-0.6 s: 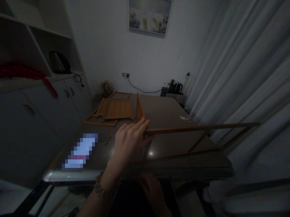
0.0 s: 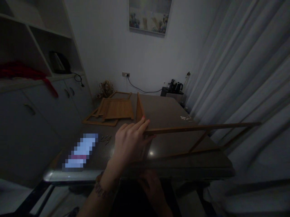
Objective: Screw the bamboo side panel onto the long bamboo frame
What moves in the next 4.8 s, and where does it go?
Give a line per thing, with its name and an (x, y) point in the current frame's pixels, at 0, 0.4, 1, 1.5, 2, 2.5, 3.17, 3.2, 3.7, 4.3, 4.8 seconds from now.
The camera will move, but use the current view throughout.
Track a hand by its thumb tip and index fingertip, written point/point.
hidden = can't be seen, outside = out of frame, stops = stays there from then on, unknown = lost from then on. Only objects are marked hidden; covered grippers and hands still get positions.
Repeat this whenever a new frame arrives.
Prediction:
right hand: (140, 181)/(138, 178) (143, 179)/(139, 173) (144, 182)/(139, 176) (143, 177)/(139, 171) (141, 181)/(139, 174) (143, 178)/(140, 174) (147, 182)/(139, 173) (147, 182)/(139, 172) (142, 177)/(139, 173) (144, 175)/(147, 178) (144, 174)/(144, 171)

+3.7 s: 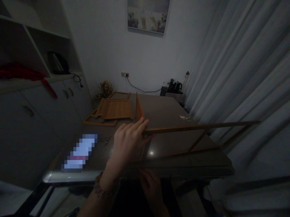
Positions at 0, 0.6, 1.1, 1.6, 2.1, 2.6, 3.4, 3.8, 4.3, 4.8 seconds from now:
right hand: (142, 176)/(139, 172) (143, 175)/(146, 178) (144, 174)/(143, 171) (142, 180)/(140, 172) (143, 176)/(140, 172) (144, 177)/(142, 173) (144, 174)/(141, 170) (142, 177)/(141, 171) (146, 175)/(143, 168) (144, 174)/(141, 170)

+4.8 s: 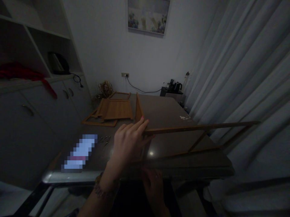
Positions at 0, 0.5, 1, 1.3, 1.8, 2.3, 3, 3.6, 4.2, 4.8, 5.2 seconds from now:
right hand: (144, 175)/(141, 171) (141, 178)/(139, 174) (147, 172)/(145, 163) (147, 174)/(143, 166) (145, 179)/(138, 172) (143, 175)/(142, 166) (140, 179)/(139, 171) (145, 173)/(143, 164) (147, 172)/(144, 167) (146, 173)/(144, 171) (145, 173)/(146, 179)

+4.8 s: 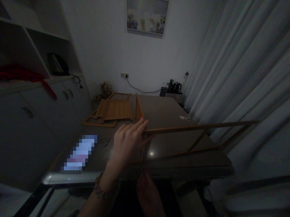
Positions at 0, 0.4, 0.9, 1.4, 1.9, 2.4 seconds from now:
right hand: (146, 173)/(144, 171) (145, 173)/(146, 179) (141, 175)/(142, 175) (140, 171)/(139, 184) (140, 174)/(137, 182) (145, 173)/(140, 180)

